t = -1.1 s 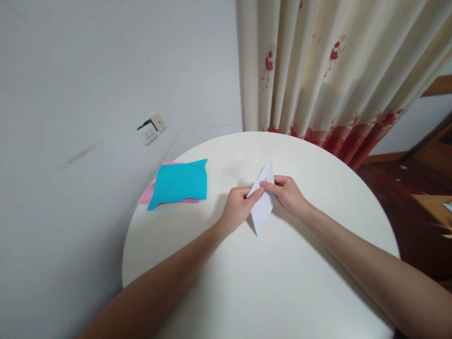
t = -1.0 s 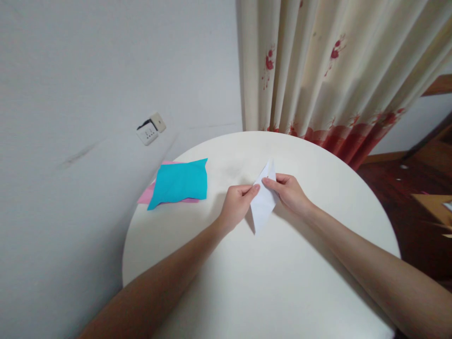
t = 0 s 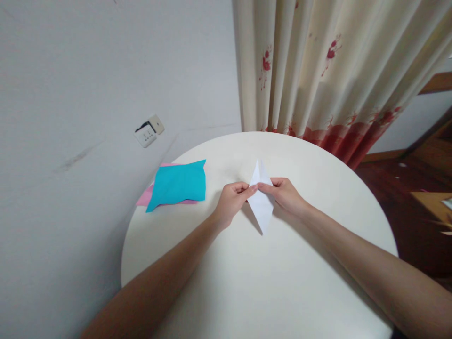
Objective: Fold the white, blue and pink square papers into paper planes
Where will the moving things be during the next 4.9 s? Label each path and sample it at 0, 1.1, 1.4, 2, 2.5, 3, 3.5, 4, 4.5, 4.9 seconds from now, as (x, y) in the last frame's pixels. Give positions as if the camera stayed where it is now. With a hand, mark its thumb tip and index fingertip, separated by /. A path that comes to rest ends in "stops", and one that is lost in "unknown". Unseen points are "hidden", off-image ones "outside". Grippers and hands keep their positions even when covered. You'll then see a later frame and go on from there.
white folded paper: (261, 197) (260, 206) (259, 203) (258, 204) (258, 206) (257, 207) (258, 200) (262, 199) (260, 193) (253, 190)
left hand: (258, 185)/(255, 195) (246, 181)/(241, 179) (247, 180)/(245, 178) (250, 180)/(245, 173) (244, 173)/(244, 166) (250, 179)/(250, 183) (255, 183)/(258, 181) (261, 191)/(259, 196) (257, 187)/(255, 192) (255, 185)/(254, 188)
right hand: (257, 186)/(255, 189) (254, 199)/(253, 203) (254, 195)/(253, 198) (253, 196)/(252, 199) (252, 196)/(251, 199) (250, 198)/(250, 201) (254, 190)/(252, 192) (259, 182)/(258, 187) (271, 167)/(263, 174) (260, 180)/(261, 185)

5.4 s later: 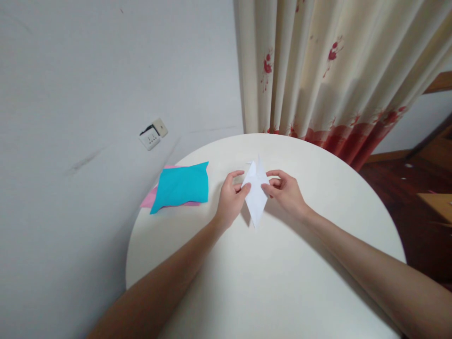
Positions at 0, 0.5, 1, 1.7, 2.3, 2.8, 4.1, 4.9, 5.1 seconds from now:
left hand: (254, 184)/(247, 174) (250, 188)/(255, 178) (252, 183)/(255, 180) (258, 187)/(257, 192) (260, 187)/(260, 194) (261, 188)/(259, 192) (257, 187)/(258, 183) (251, 183)/(251, 178) (255, 183)/(255, 183)
right hand: (262, 185)/(264, 179) (273, 183)/(265, 178) (269, 183)/(266, 180) (261, 186)/(261, 188) (261, 184)/(264, 193) (260, 186)/(265, 199) (268, 177)/(271, 193) (265, 181)/(265, 181) (267, 183)/(267, 181)

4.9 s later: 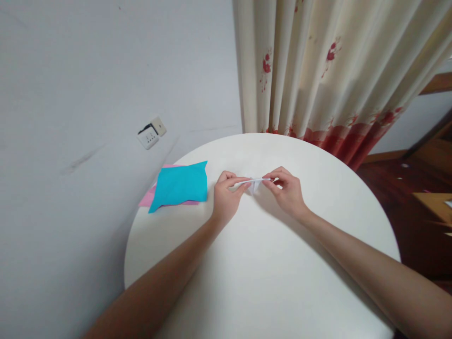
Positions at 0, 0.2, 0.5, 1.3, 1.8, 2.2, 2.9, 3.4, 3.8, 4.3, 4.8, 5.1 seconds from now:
white folded paper: (254, 184) (257, 188) (258, 194) (256, 194) (257, 189) (258, 190) (249, 182) (250, 191) (250, 191) (253, 189) (261, 190) (260, 193)
left hand: (250, 182)/(249, 178) (253, 183)/(253, 183) (259, 188)/(258, 187) (255, 184)/(254, 184) (251, 180)/(253, 184) (252, 182)/(253, 185) (250, 181)/(248, 183) (252, 183)/(251, 187) (247, 177)/(249, 187) (247, 178)/(247, 181) (265, 200)/(264, 182) (258, 195)/(263, 192)
right hand: (263, 180)/(263, 180) (265, 182)/(265, 180) (260, 187)/(262, 191) (253, 191)/(252, 195) (254, 192)/(251, 191) (255, 193)/(253, 192) (257, 189)/(259, 196) (260, 187)/(261, 193) (261, 186)/(262, 192) (265, 185)/(267, 191) (268, 185)/(269, 190) (267, 185)/(265, 192)

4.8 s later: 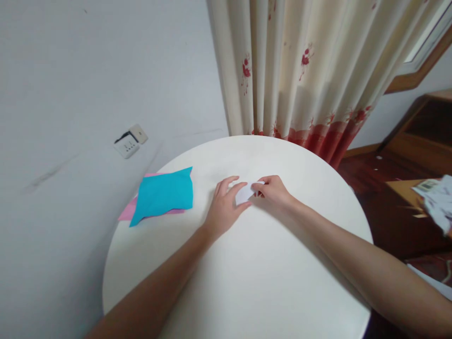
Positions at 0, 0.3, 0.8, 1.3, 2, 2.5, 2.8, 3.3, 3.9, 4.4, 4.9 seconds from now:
left hand: (249, 202)/(247, 184) (243, 198)/(248, 195) (237, 188)/(240, 187) (240, 193)/(240, 191) (239, 203)/(237, 189) (237, 203)/(242, 196) (238, 199)/(234, 204) (238, 200)/(234, 204) (238, 199)/(235, 202) (238, 199)/(235, 202) (240, 200)/(238, 200)
right hand: (252, 187)/(253, 192) (251, 188)/(249, 194) (238, 195)/(247, 201) (247, 190)/(251, 196) (249, 197)/(246, 191) (254, 194)/(249, 197) (250, 196)/(251, 197) (250, 195)/(251, 195) (250, 195)/(252, 196) (251, 204)/(254, 197) (251, 196)/(253, 196)

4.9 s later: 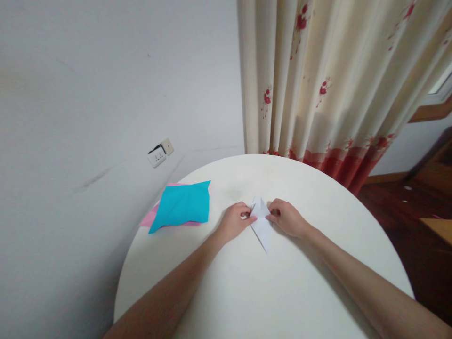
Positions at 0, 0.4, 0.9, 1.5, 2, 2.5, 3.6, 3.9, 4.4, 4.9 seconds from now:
white folded paper: (260, 219) (266, 205) (263, 204) (260, 201) (265, 197) (255, 202) (260, 196) (260, 196) (258, 201) (257, 202)
left hand: (256, 219)/(254, 219) (248, 198)/(249, 194) (260, 216)/(249, 190) (258, 212)/(257, 204) (254, 204)/(250, 196) (251, 203)/(240, 187) (253, 204)/(250, 195) (254, 204)/(252, 201) (248, 207)/(252, 206) (257, 208)/(244, 200)
right hand: (267, 216)/(269, 217) (270, 202)/(275, 207) (270, 201)/(269, 201) (268, 201)/(267, 202) (274, 196)/(273, 198) (266, 202)/(263, 211) (269, 201)/(271, 194) (270, 201)/(269, 200) (270, 205)/(266, 205) (265, 207)/(269, 202)

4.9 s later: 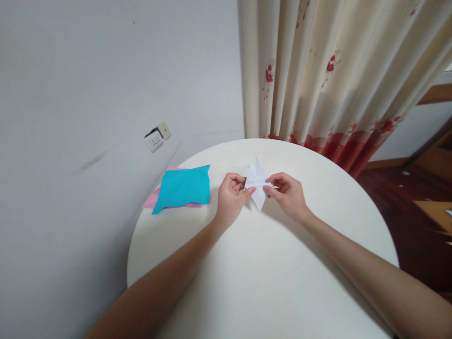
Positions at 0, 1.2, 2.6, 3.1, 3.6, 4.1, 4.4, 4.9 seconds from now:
left hand: (256, 189)/(243, 182) (260, 190)/(260, 190) (253, 183)/(248, 175) (257, 187)/(248, 170) (257, 190)/(252, 172) (256, 190)/(251, 174) (257, 191)/(256, 182) (257, 191)/(255, 183)
right hand: (264, 188)/(268, 183) (261, 188)/(261, 191) (268, 183)/(267, 183) (266, 185)/(264, 186) (266, 186)/(271, 179) (267, 186)/(271, 172) (266, 190)/(262, 181) (267, 189)/(267, 179)

